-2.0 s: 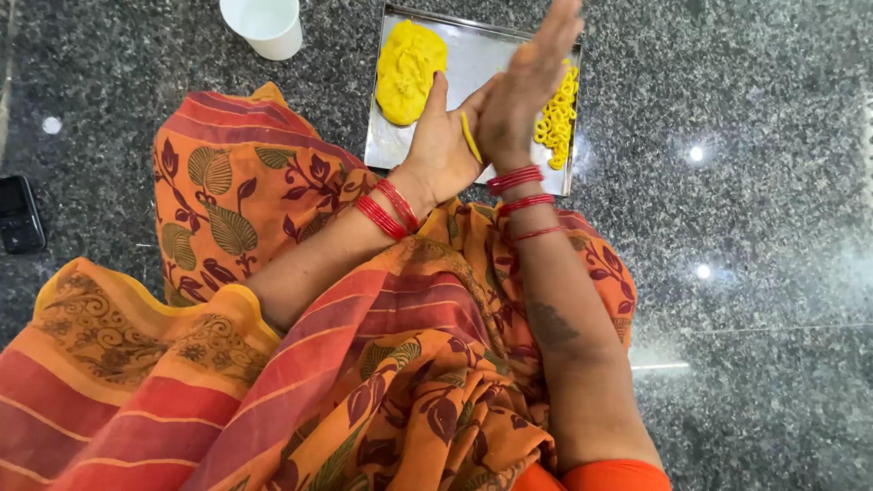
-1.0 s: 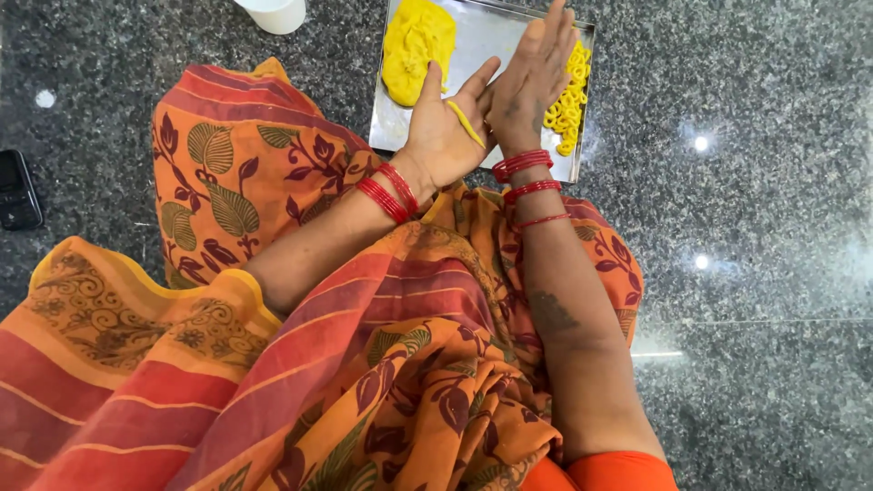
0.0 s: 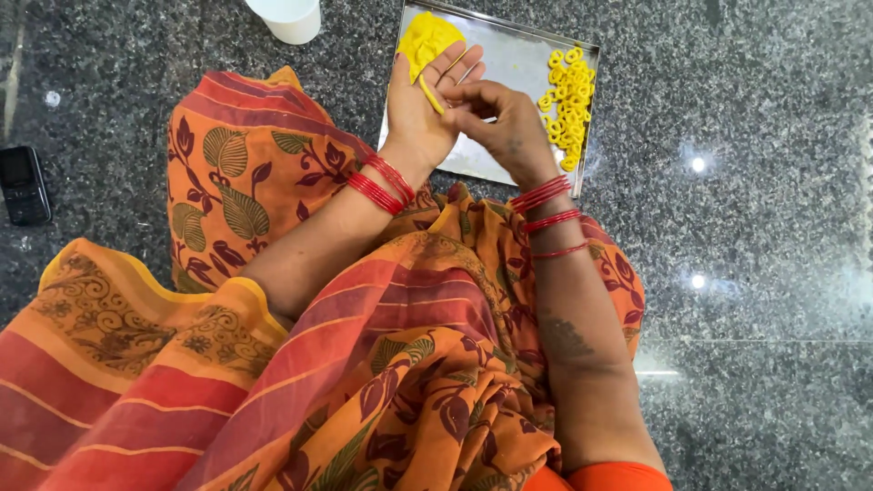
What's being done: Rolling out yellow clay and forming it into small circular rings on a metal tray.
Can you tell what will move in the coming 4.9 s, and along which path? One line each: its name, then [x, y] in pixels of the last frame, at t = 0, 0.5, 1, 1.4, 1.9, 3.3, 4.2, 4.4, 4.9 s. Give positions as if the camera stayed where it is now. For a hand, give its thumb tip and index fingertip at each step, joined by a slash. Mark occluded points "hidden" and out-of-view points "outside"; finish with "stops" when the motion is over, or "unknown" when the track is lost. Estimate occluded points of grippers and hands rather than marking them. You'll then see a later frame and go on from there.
small piece of yellow clay: [431, 95] [436, 108] [467, 108] [455, 106] [481, 136] [447, 74] [464, 82] [467, 82] [480, 86]
left hand: [400, 54]/[460, 46] [400, 45]/[461, 46] [431, 68]/[478, 58] [434, 66]/[503, 74] [460, 72]/[528, 79] [434, 62]/[444, 43] [447, 79]/[451, 70] [452, 80]/[448, 73] [458, 77]/[460, 73]
right hand: [449, 117]/[448, 98] [515, 59]/[509, 63] [498, 65]/[549, 18] [485, 74]/[532, 26] [549, 51]/[567, 23] [481, 114]/[468, 121] [490, 82]/[479, 79] [491, 79]/[486, 76] [504, 74]/[492, 64]

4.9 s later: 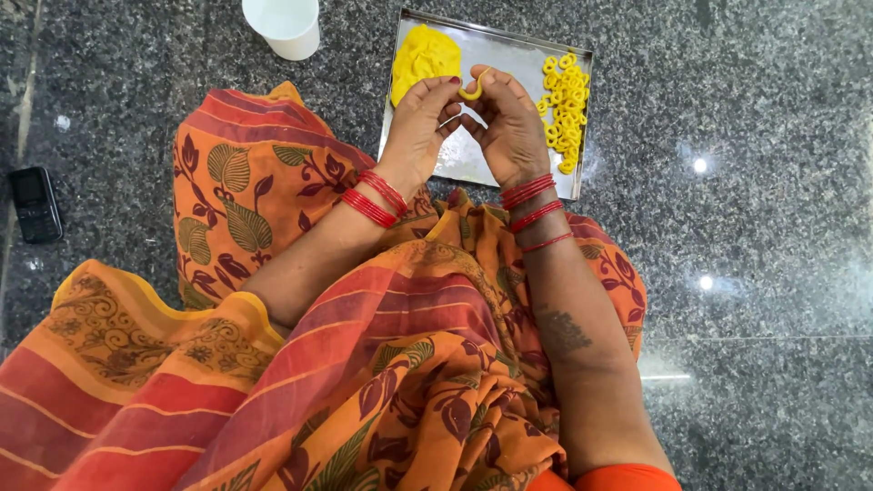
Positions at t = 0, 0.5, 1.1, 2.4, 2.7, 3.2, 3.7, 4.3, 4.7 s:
small piece of yellow clay: [471, 93] [476, 98] [474, 111] [464, 108] [466, 97] [463, 96] [472, 67] [475, 72] [494, 80]
left hand: [450, 86]/[451, 83] [465, 86]/[467, 81] [473, 105]/[471, 102] [455, 89]/[456, 109] [466, 106]/[459, 100] [459, 91]/[457, 95] [455, 59]/[465, 75] [466, 61]/[472, 79] [459, 78]/[468, 84]
right hand: [491, 80]/[480, 72] [491, 92]/[489, 64] [480, 107]/[486, 67] [470, 108]/[470, 94] [471, 100]/[477, 92] [486, 96]/[474, 82] [473, 65]/[474, 55] [473, 71]/[476, 60] [498, 79]/[499, 76]

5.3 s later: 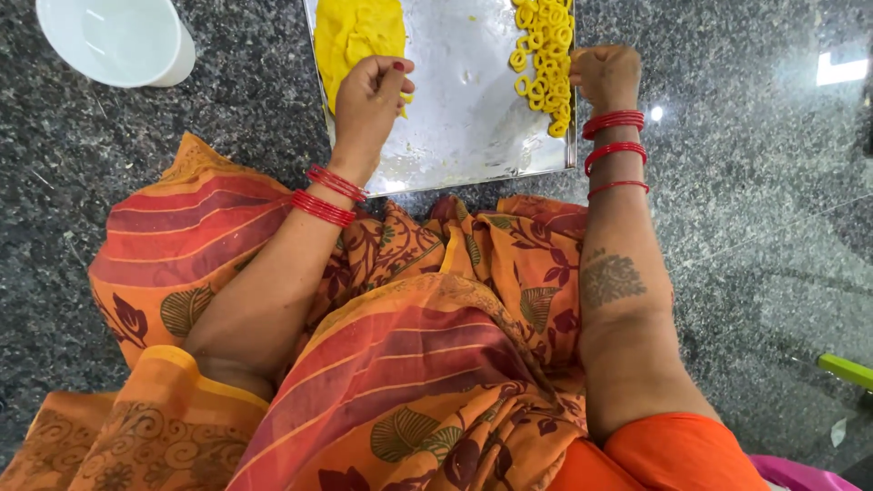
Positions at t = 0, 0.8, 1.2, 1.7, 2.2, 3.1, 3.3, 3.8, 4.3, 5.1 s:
small piece of yellow clay: hidden hidden hidden hidden [421, 49] [412, 46] [417, 38] [404, 44] [409, 46] [341, 105]
left hand: [399, 68]/[409, 68] [364, 58]/[366, 45] [363, 52]/[362, 42] [366, 65]/[362, 55] [402, 58]/[405, 41] [404, 58]/[402, 41] [394, 49]/[396, 41] [397, 47]/[393, 46] [394, 51]/[396, 47] [294, 30]/[348, 18]
right hand: [587, 55]/[574, 57] [394, 112]/[398, 93] [394, 105]/[397, 101] [444, 120]/[455, 114] [441, 41]/[429, 52] [431, 39]/[430, 45] [446, 28]/[447, 40] [449, 27]/[435, 44] [412, 60]/[406, 58] [369, 127]/[359, 76]

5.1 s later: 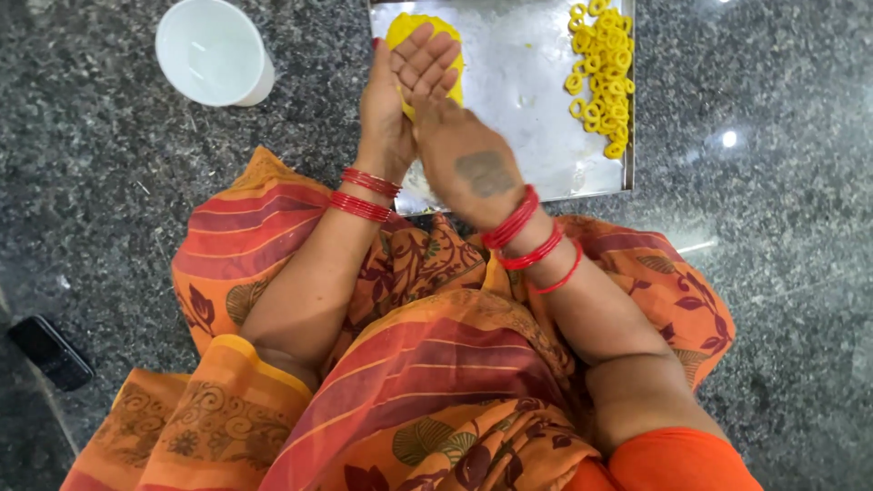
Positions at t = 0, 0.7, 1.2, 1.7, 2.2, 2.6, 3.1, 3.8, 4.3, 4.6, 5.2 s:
small piece of yellow clay: [409, 112] hidden hidden hidden [467, 137] [467, 136] [468, 136] [423, 67] [451, 74] [469, 54] [452, 70]
left hand: [375, 40]/[427, 30] [464, 106]/[503, 84] [434, 93]/[488, 84] [436, 81]/[504, 90] [422, 62]/[499, 62] [425, 75]/[486, 64] [432, 88]/[480, 99] [407, 50]/[407, 19] [433, 77]/[434, 40] [432, 87]/[436, 84] [438, 63]/[445, 63]
right hand: [432, 135]/[428, 86] [474, 120]/[505, 89] [481, 134]/[499, 95] [469, 99]/[474, 60] [527, 59]/[553, 21] [474, 75]/[504, 26] [523, 35]/[540, 19] [440, 85]/[428, 96] [470, 71]/[470, 70] [481, 58]/[483, 54] [469, 66]/[469, 69]

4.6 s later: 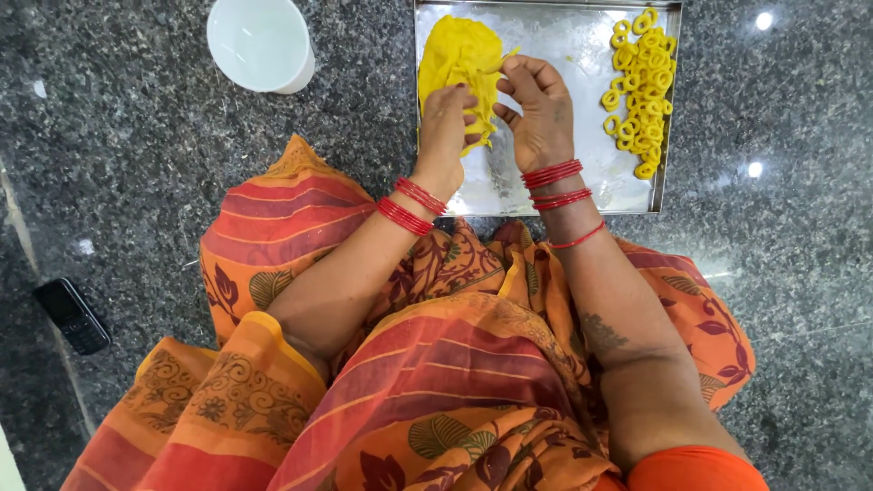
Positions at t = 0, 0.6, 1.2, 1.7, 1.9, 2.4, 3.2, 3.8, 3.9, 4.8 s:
small piece of yellow clay: [502, 61] [484, 76] [490, 66] [492, 67] [491, 68] [488, 77] [488, 69] [494, 68] [492, 69] [492, 77]
left hand: [461, 92]/[464, 90] [470, 68]/[476, 69] [479, 68]/[473, 60] [485, 70]/[485, 64] [484, 72]/[483, 68] [482, 80]/[481, 80] [476, 66]/[481, 68] [486, 66]/[479, 62] [482, 67]/[476, 63] [481, 79]/[479, 75]
right hand: [514, 66]/[515, 63] [502, 72]/[501, 76] [508, 64]/[510, 57] [507, 66]/[504, 59] [502, 68]/[502, 60] [496, 78]/[498, 68] [512, 66]/[499, 76] [506, 68]/[507, 72] [505, 69]/[505, 73] [500, 76]/[505, 76]

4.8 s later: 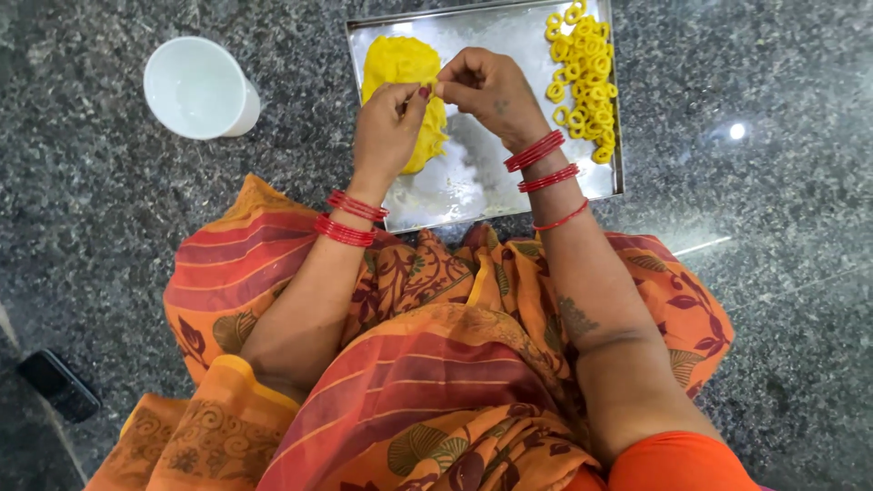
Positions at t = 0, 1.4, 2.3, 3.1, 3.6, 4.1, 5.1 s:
left hand: [423, 93]/[421, 89] [393, 99]/[394, 91] [422, 115]/[420, 103] [418, 116]/[419, 105] [422, 135]/[431, 115] [425, 129]/[422, 114] [455, 115]/[465, 105]
right hand: [438, 88]/[444, 87] [482, 111]/[476, 102] [431, 128]/[432, 121] [426, 123]/[439, 117] [433, 121]/[446, 115] [431, 112]/[428, 109] [474, 116]/[474, 114]

